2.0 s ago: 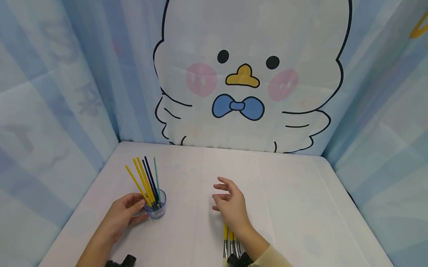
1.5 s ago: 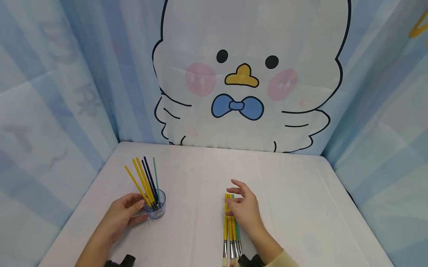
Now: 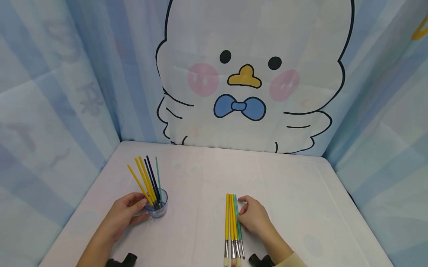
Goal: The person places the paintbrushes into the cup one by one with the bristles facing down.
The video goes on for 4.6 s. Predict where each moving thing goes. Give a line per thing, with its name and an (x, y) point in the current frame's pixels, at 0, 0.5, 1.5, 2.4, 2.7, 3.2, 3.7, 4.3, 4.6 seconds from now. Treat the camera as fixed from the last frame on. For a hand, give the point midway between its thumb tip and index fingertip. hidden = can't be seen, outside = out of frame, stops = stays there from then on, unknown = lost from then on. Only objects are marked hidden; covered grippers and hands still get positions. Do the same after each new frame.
teal paintbrush with dark tip: (239, 226) (239, 227) (240, 225) (222, 206) (212, 199) (198, 190) (187, 184) (179, 178) (175, 178)
right hand: (240, 208) (240, 208) (239, 205) (223, 188) (215, 182) (204, 176) (196, 170) (188, 166) (182, 165)

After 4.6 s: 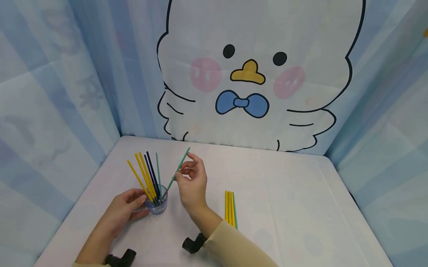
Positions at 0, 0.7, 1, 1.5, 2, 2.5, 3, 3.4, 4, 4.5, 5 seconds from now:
teal paintbrush with dark tip: (175, 175) (165, 182) stops
right hand: (183, 162) (168, 169) (168, 169) (175, 172) (185, 176) (197, 181) (211, 187) (223, 191) (236, 199) (238, 207) (238, 207)

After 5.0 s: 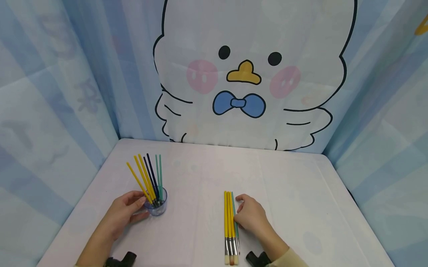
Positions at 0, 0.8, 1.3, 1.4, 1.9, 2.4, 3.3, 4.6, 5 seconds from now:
thin teal paintbrush: (236, 224) (239, 224) (233, 218) (230, 215) (210, 202) (192, 189) (172, 177) (165, 184) (165, 184)
right hand: (237, 206) (237, 206) (230, 202) (228, 200) (211, 187) (196, 176) (176, 166) (179, 179) (186, 180)

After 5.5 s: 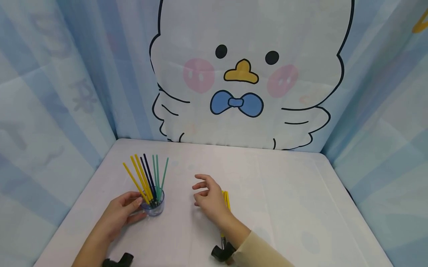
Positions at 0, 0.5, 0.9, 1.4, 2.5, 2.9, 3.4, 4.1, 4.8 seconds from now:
yellow paintbrush with white bristles: (229, 225) (229, 225) (229, 225) (229, 225) (230, 228) (232, 228) (233, 228) (223, 214) (208, 202)
right hand: (196, 183) (210, 186) (221, 190) (230, 193) (230, 206) (232, 207) (232, 206) (223, 196) (213, 183)

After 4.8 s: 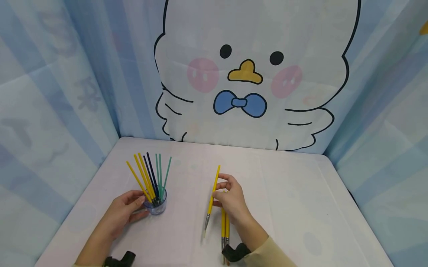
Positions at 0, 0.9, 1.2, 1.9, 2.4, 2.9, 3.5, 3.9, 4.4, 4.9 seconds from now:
yellow paintbrush with white bristles: (211, 202) (191, 181) (183, 177) (171, 183) (168, 184) (165, 182) stops
right hand: (216, 182) (200, 168) (193, 165) (180, 171) (174, 172) (172, 171) (182, 175) (189, 178) (201, 181) (213, 184)

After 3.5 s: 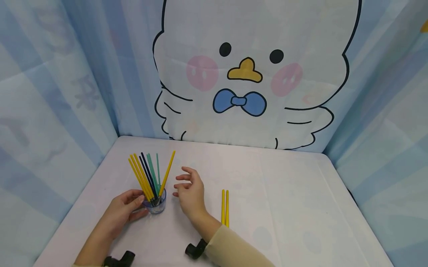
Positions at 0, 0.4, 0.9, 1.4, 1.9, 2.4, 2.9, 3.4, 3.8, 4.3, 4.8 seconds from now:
yellow paintbrush with brown bristles: (227, 224) (227, 224) (227, 224) (227, 224) (227, 224) (227, 224) (227, 224) (231, 232) (234, 233) (237, 230) (234, 225)
right hand: (181, 175) (189, 177) (201, 180) (213, 183) (227, 187) (232, 194) (229, 201) (232, 203) (231, 204) (230, 201) (226, 194)

